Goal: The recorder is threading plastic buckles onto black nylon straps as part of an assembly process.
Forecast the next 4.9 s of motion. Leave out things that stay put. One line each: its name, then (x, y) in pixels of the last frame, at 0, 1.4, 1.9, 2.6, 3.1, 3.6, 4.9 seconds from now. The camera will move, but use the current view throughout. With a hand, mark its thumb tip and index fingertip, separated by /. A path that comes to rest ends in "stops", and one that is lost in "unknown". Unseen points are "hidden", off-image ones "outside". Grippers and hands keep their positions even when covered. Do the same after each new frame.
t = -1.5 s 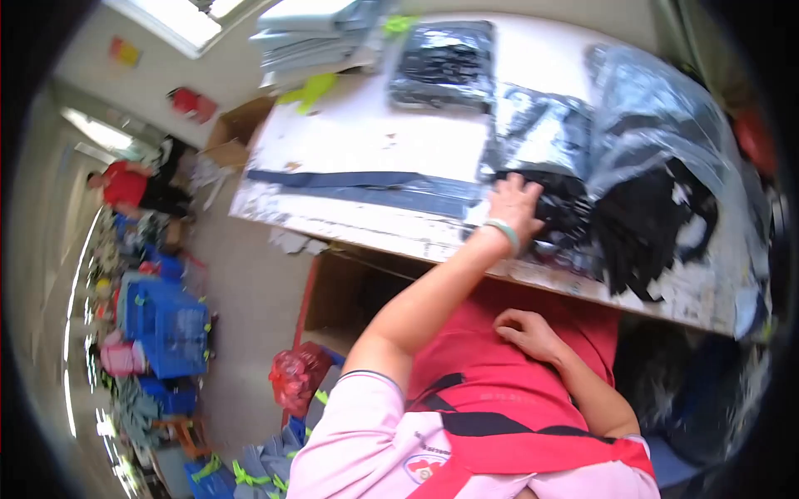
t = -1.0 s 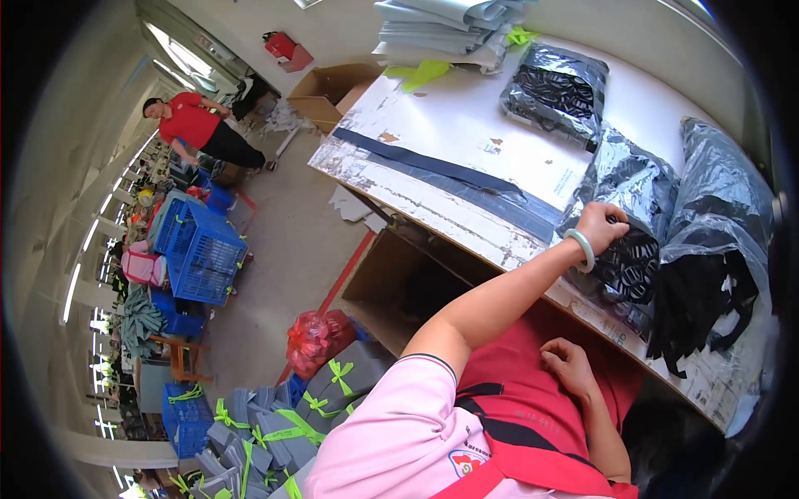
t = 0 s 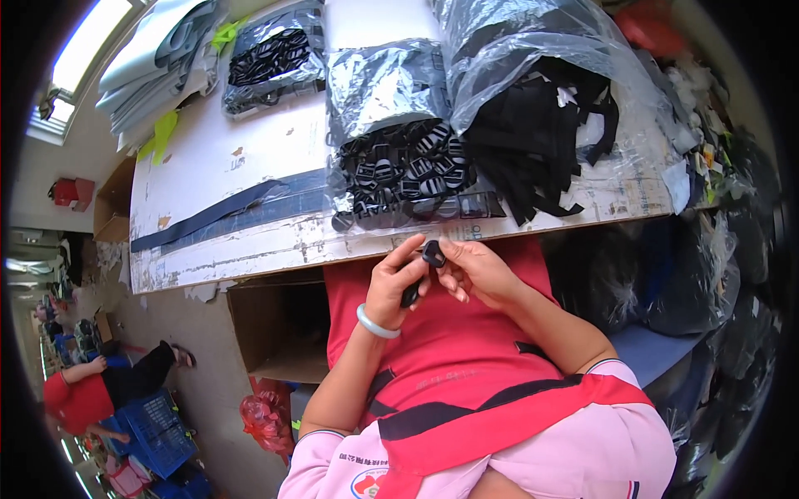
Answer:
handful of black plastic buckles: (411, 293) (408, 302) (405, 285) (406, 303) (409, 320) (407, 328) (395, 314)
black plastic buckle: (432, 253) (420, 257) (425, 257) (417, 257) (430, 288) (431, 299) hidden
short black nylon strap: hidden (456, 282) (458, 289) (431, 276) (427, 293) (427, 295) hidden
left hand: (421, 261)/(425, 239) (424, 269)/(425, 263) (423, 271)/(420, 259) (413, 264)/(416, 257) (426, 296)/(428, 285) (425, 308)/(427, 298) (386, 274)/(418, 281)
right hand: (447, 239)/(436, 269) (438, 253)/(435, 253) (438, 254)/(433, 260) (438, 267)/(438, 266) (439, 275)/(434, 282) (434, 279)/(437, 273) (408, 291)/(411, 296)

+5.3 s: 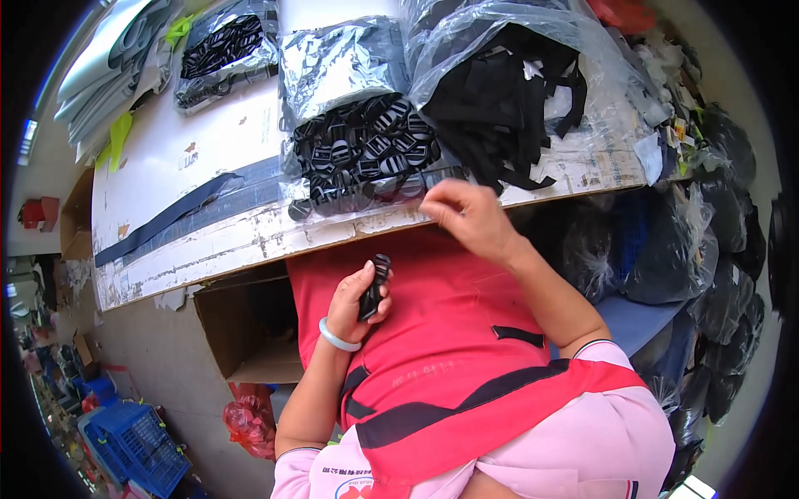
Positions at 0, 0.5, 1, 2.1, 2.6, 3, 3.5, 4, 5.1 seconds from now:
handful of black plastic buckles: (370, 299) (372, 301) (374, 293) (369, 294) (376, 296) (351, 308) (320, 323) (291, 337) (357, 291)
black plastic buckle: (381, 264) (389, 260) (381, 249) (383, 250) (383, 252) (394, 280) (395, 297) hidden hidden
short black nylon strap: hidden (462, 125) (405, 255) (412, 283) (398, 272) (392, 287) (390, 278) hidden hidden
left hand: (367, 265)/(384, 276) (381, 266)/(391, 280) (381, 258)/(385, 253) (371, 259)/(379, 252) (380, 260)/(380, 251) (385, 289)/(388, 278) (386, 305)/(389, 294) (313, 339)/(292, 294) (343, 270)/(357, 268)
right hand: (430, 208)/(431, 205) (448, 120)/(446, 106) (399, 243)/(394, 238) (396, 247)/(388, 248) (402, 266)/(414, 269) (399, 269)/(396, 275) (397, 259)/(401, 252) (356, 305)/(354, 307) (475, 183)/(475, 178)

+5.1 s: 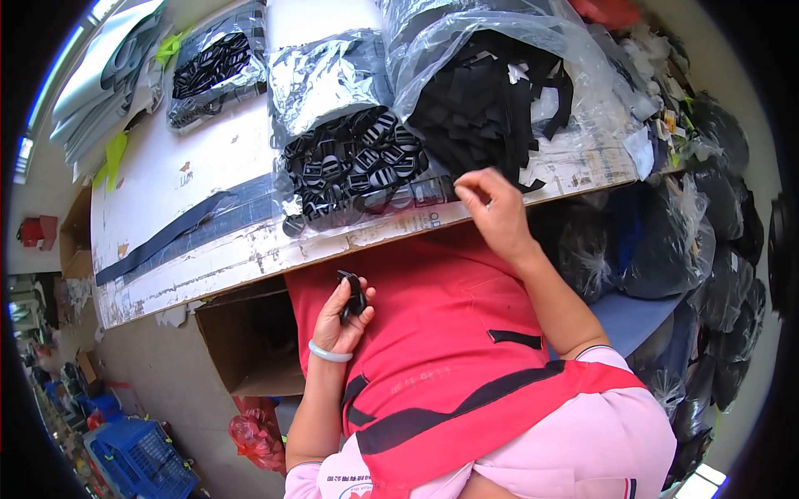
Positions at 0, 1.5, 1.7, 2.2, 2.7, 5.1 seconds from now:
handful of black plastic buckles: (355, 303) (367, 308) (372, 304) hidden hidden hidden
black plastic buckle: (350, 282) (384, 268) (382, 264) (383, 267) (393, 295) hidden
short black nylon strap: hidden (428, 301) (409, 291) (391, 279) (391, 296) hidden
left hand: (340, 283)/(353, 281) (369, 277)/(378, 268) (373, 269)/(385, 265) (382, 281)/(378, 269) (388, 307)/(387, 295) (385, 288)/(389, 284)
right hand: (464, 192)/(464, 186) (393, 265)/(386, 263) (396, 268)/(391, 265) (393, 271)/(399, 275) (395, 273)/(394, 276) (478, 186)/(484, 178)

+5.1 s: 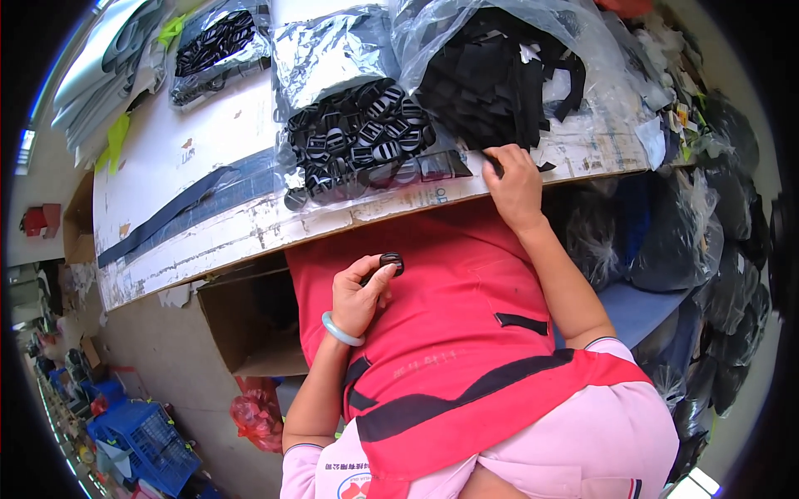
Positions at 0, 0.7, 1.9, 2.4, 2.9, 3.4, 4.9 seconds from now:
black plastic buckle: (392, 263) (395, 247) (388, 245) (391, 244) (388, 247) (394, 276) hidden
short black nylon strap: (494, 165) (415, 282) (396, 265) (405, 266) (393, 264) (391, 281) hidden
left hand: (388, 266)/(393, 262) (390, 260)/(391, 252) (379, 254)/(385, 245) (383, 254)/(384, 242) (382, 259)/(380, 247) (381, 282)/(385, 278) (387, 258)/(396, 252)
right hand: (486, 164)/(492, 156) (416, 260)/(411, 265) (401, 249)/(393, 248) (405, 249)/(412, 254) (399, 245)/(399, 248) (399, 262)/(394, 262) (441, 241)/(434, 233)

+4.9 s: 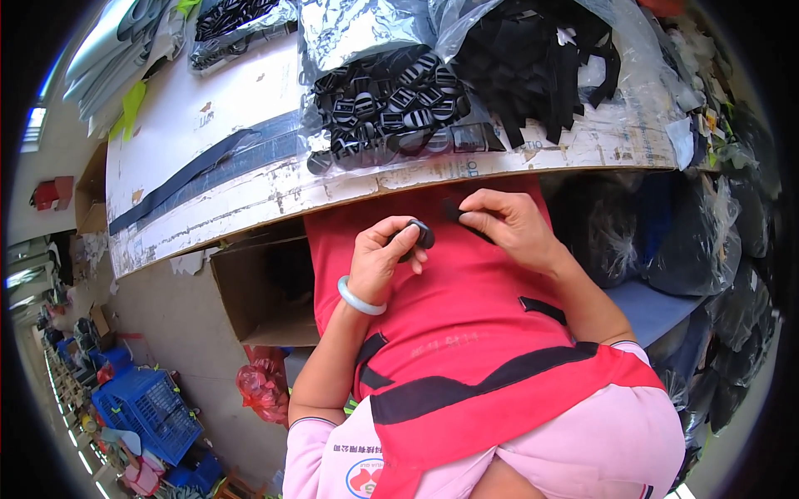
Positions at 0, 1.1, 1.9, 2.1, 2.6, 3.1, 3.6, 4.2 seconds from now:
black plastic buckle: (421, 233) (415, 238) (403, 223) (407, 221) (403, 215) (403, 213) (405, 211) (408, 217)
short black nylon strap: (459, 215) (441, 224) (446, 248) (449, 243) (449, 248) (446, 255) (426, 239) (407, 218)
left hand: (412, 230)/(421, 225) (412, 241)/(419, 251) (408, 239)/(414, 236) (409, 239)/(412, 227) (405, 232)/(407, 223) (401, 228)/(401, 214) (400, 217)/(412, 218) (405, 230)/(401, 214)
right hand: (469, 217)/(463, 208) (431, 235)/(422, 231) (422, 231)/(427, 242) (425, 223)/(427, 233) (420, 219)/(419, 228) (421, 206)/(415, 217) (422, 227)/(415, 221) (417, 214)/(417, 213)

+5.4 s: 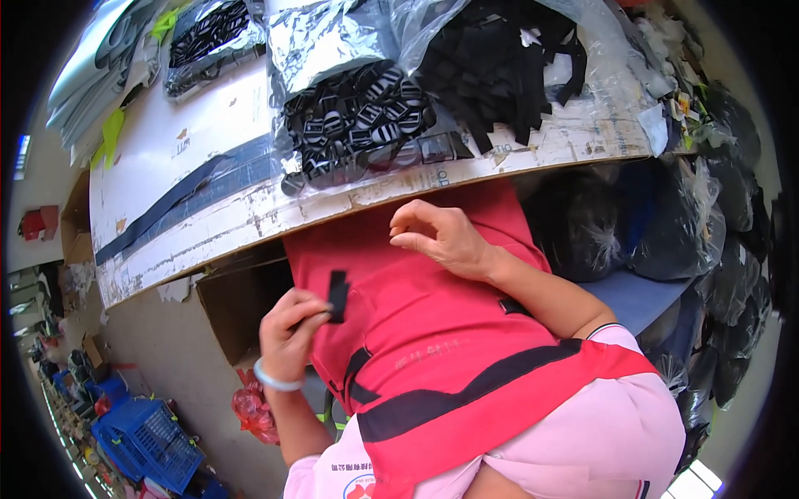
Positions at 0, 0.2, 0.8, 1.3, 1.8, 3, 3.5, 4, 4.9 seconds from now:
black plastic buckle: hidden hidden (361, 245) (395, 243) (384, 222) (384, 227) (392, 231) (401, 253) hidden
short black nylon strap: hidden hidden (466, 123) (439, 256) (431, 263) (417, 256) (402, 249) (398, 248) hidden
left hand: (322, 314)/(324, 304) (246, 319)/(246, 308) (361, 246)/(362, 221) (384, 213)/(397, 217) (381, 234)/(389, 245) (374, 231)/(385, 224) (385, 240)/(384, 227) (392, 264)/(392, 252) (289, 254)/(281, 235)
right hand: (403, 234)/(404, 222) (465, 139)/(470, 128) (463, 125)/(467, 119) (407, 241)/(395, 228) (405, 225)/(408, 241) (397, 230)/(391, 227) (401, 240)/(414, 251) (404, 227)/(406, 232) (383, 280)/(379, 278)

